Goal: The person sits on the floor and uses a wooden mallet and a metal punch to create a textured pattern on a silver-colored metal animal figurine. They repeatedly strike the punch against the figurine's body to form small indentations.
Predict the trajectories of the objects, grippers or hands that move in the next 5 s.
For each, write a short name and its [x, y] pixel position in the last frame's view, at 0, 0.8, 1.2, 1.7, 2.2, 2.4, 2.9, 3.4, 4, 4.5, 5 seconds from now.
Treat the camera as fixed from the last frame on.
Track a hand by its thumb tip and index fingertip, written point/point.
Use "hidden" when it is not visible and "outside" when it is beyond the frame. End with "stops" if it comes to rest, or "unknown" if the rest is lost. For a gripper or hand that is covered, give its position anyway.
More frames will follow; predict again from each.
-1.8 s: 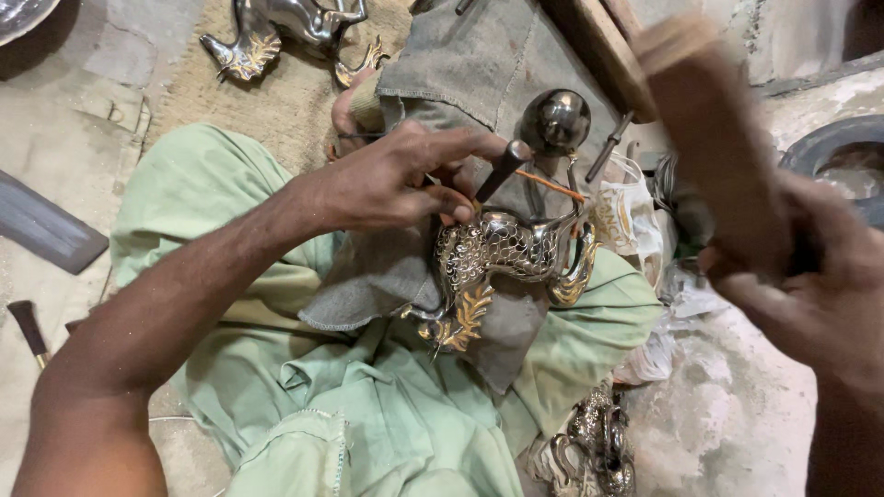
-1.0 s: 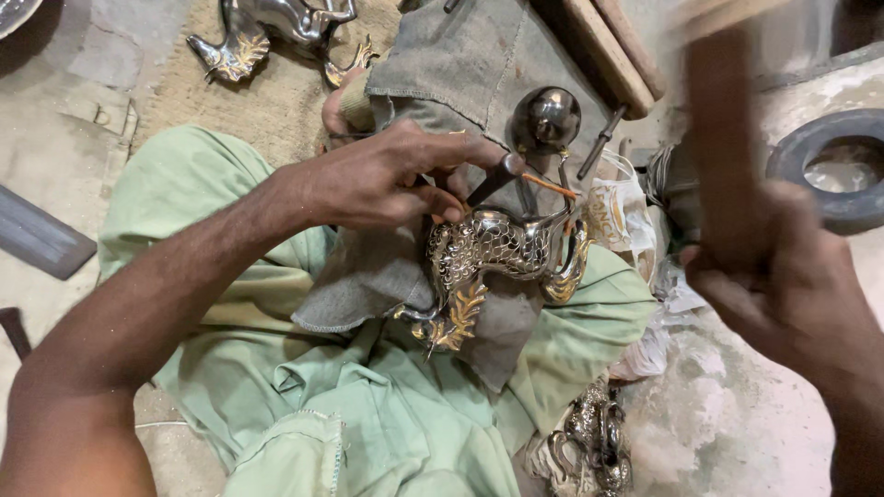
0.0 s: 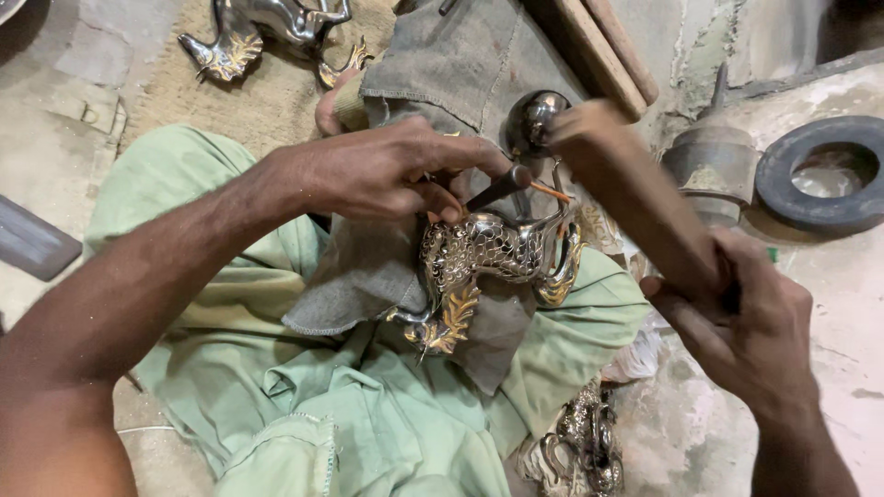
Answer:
wooden bar mallet: [642, 204] [678, 248] [606, 273] [603, 277] [692, 291] [702, 302] [602, 287] [621, 295] [594, 291] [702, 335] [635, 278]
dark metal punch with brass collar: [497, 189] [521, 200] [520, 222] [532, 217] [534, 220] [534, 222] [533, 226] [536, 226] [534, 226] [541, 240] [531, 200]
left hand: [443, 211]/[515, 181] [473, 228]/[531, 185] [463, 231]/[538, 201] [486, 231]/[546, 204] [480, 232]/[561, 202] [478, 233]/[558, 206] [476, 233]/[556, 215] [488, 239]/[569, 219] [486, 240]/[556, 217] [486, 235]/[563, 234] [488, 221]/[551, 189]
right hand: [647, 285]/[701, 234] [627, 315]/[681, 296] [608, 337]/[642, 304] [577, 336]/[618, 300] [578, 335]/[621, 309] [583, 338]/[615, 322] [575, 337]/[620, 311] [583, 342]/[631, 319] [571, 343]/[614, 319] [581, 345]/[613, 331] [597, 326]/[634, 311]

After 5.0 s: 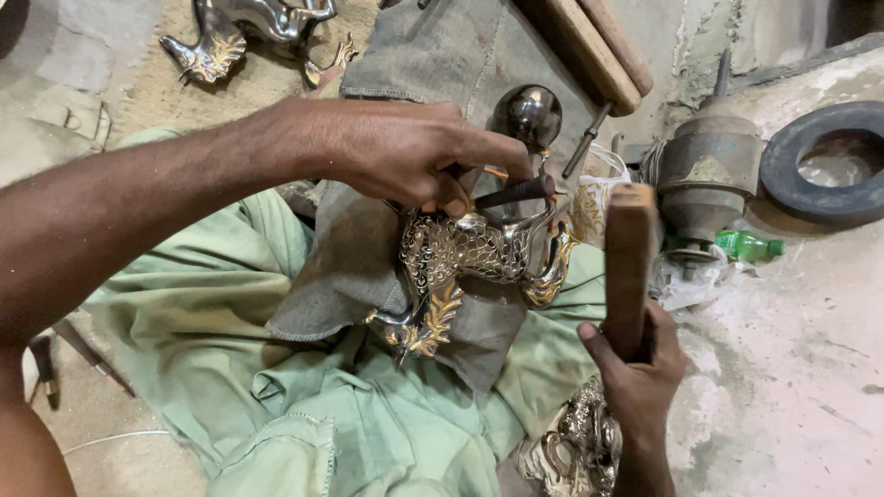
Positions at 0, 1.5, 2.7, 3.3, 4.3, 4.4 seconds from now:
wooden bar mallet: [628, 273] [678, 219] [565, 118] [506, 103] [509, 101] [590, 79]
dark metal punch with brass collar: [510, 195] [499, 189] [461, 160] [464, 163] [463, 157] [462, 156]
left hand: [466, 218]/[530, 183] [449, 207]/[513, 180] [465, 210]/[464, 131] [460, 212]/[465, 132] [460, 203]/[459, 120] [463, 205]/[461, 121]
right hand: [589, 324]/[627, 307] [636, 293]/[687, 257] [593, 207]/[626, 143] [583, 176]/[595, 117] [594, 169]/[585, 94] [590, 158]/[597, 67]

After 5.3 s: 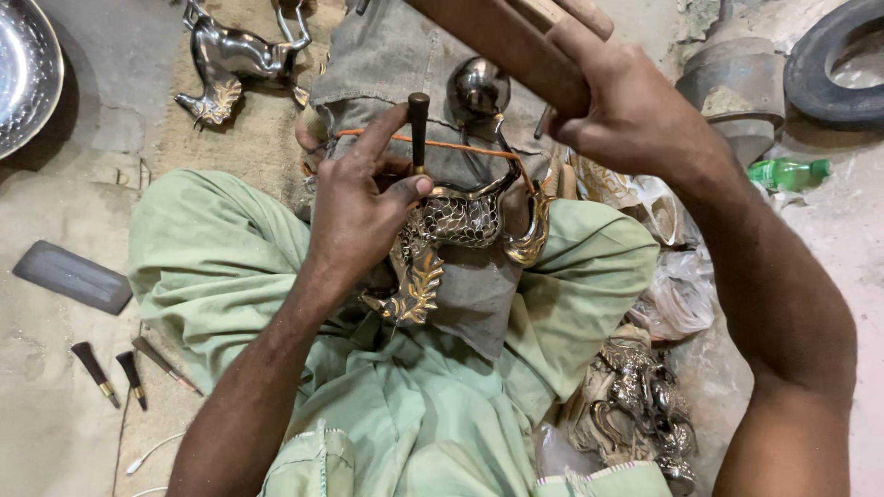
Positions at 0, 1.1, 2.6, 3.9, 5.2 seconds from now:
wooden bar mallet: [508, 44] [467, 47] [550, 22] [432, 33] [375, 83]
dark metal punch with brass collar: [418, 135] [408, 130] [399, 128] [374, 139] [372, 146]
left hand: [428, 185]/[409, 107] [421, 179]/[396, 98] [415, 177]/[381, 93] [401, 179]/[356, 108] [396, 180]/[345, 111]
right hand: [562, 129]/[552, 76] [577, 96]/[553, 44] [571, 95]/[542, 9] [569, 85]/[542, 17] [497, 83]/[439, 13]

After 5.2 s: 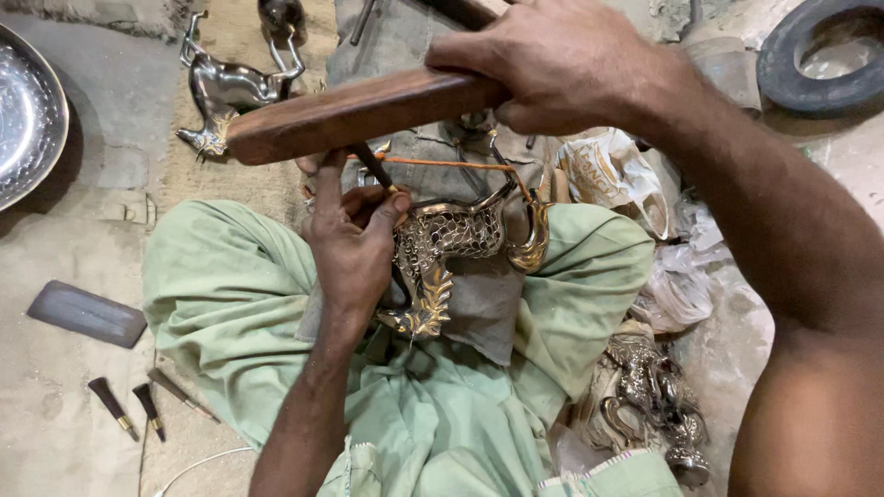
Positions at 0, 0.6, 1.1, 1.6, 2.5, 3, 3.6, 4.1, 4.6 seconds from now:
wooden bar mallet: [376, 110] [347, 38] [428, 28] [388, 36] [426, 24] [396, 25] [380, 92] [383, 72] [366, 39]
right hand: [491, 103]/[432, 43] [514, 84]/[449, 26] [529, 90]/[482, 47] [520, 91]/[465, 40] [520, 78]/[481, 15] [528, 67]/[466, 5] [496, 59]/[444, 6] [511, 48]/[474, 10] [514, 58]/[469, 13]

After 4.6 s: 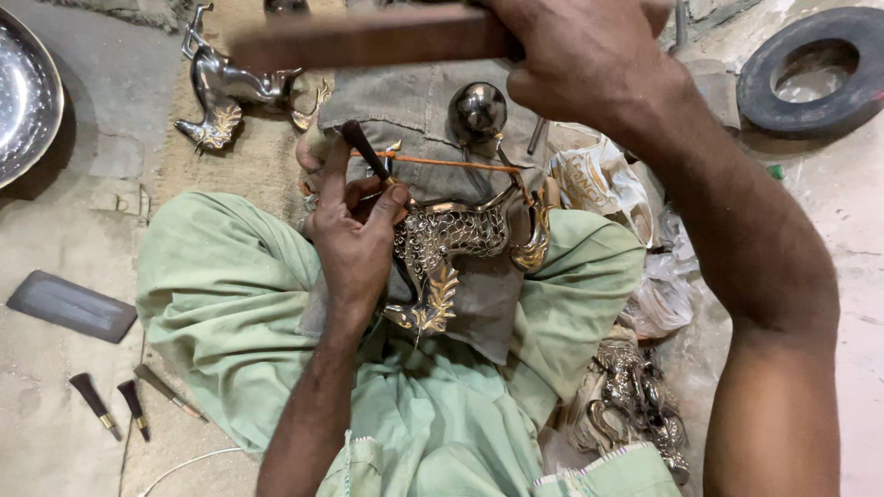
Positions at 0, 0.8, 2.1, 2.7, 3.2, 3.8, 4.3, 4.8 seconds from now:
wooden bar mallet: [384, 39] [495, 41] [523, 57] [500, 99] [500, 79] [510, 117] [518, 96] [526, 87]
dark metal punch with brass collar: [369, 156] [339, 143] [392, 134] [392, 134] [395, 135] [403, 140] [437, 150] [434, 148]
left hand: [399, 192]/[344, 135] [377, 179]/[330, 115] [392, 178]/[388, 114] [392, 174]/[388, 112] [392, 178]/[389, 116] [398, 178]/[396, 113] [439, 190]/[430, 128] [435, 190]/[430, 138]
right hand: [526, 64]/[485, 19] [586, 95]/[558, 37] [563, 118]/[550, 76] [574, 130]/[561, 87] [577, 136]/[568, 88] [592, 160]/[579, 118] [551, 189]/[562, 128] [547, 164]/[538, 104]

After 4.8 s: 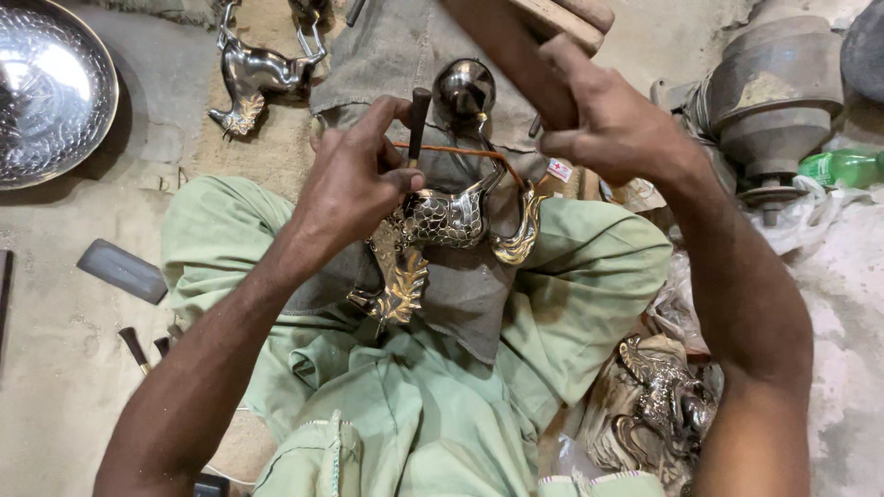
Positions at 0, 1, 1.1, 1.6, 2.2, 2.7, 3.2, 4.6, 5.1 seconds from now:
wooden bar mallet: [522, 58] [475, 85] [508, 48] [549, 56] [507, 90] [567, 105] [560, 127] [575, 114] [602, 106]
dark metal punch with brass collar: [417, 130] [414, 127] [415, 123] [420, 124] [424, 126] [439, 131] [453, 145] [461, 139] [463, 144]
left hand: [418, 175]/[412, 119] [418, 165]/[412, 104] [419, 166]/[413, 106] [423, 163]/[418, 102] [424, 169]/[428, 111] [432, 176]/[441, 107] [433, 188]/[456, 125] [444, 181]/[467, 120] [443, 185]/[470, 124]
right hand: [549, 146]/[538, 77] [559, 148]/[553, 81] [559, 147]/[555, 80] [561, 158]/[558, 93] [574, 172]/[576, 111] [580, 200]/[601, 154] [604, 182]/[613, 157] [596, 181]/[603, 170] [583, 198]/[599, 183]

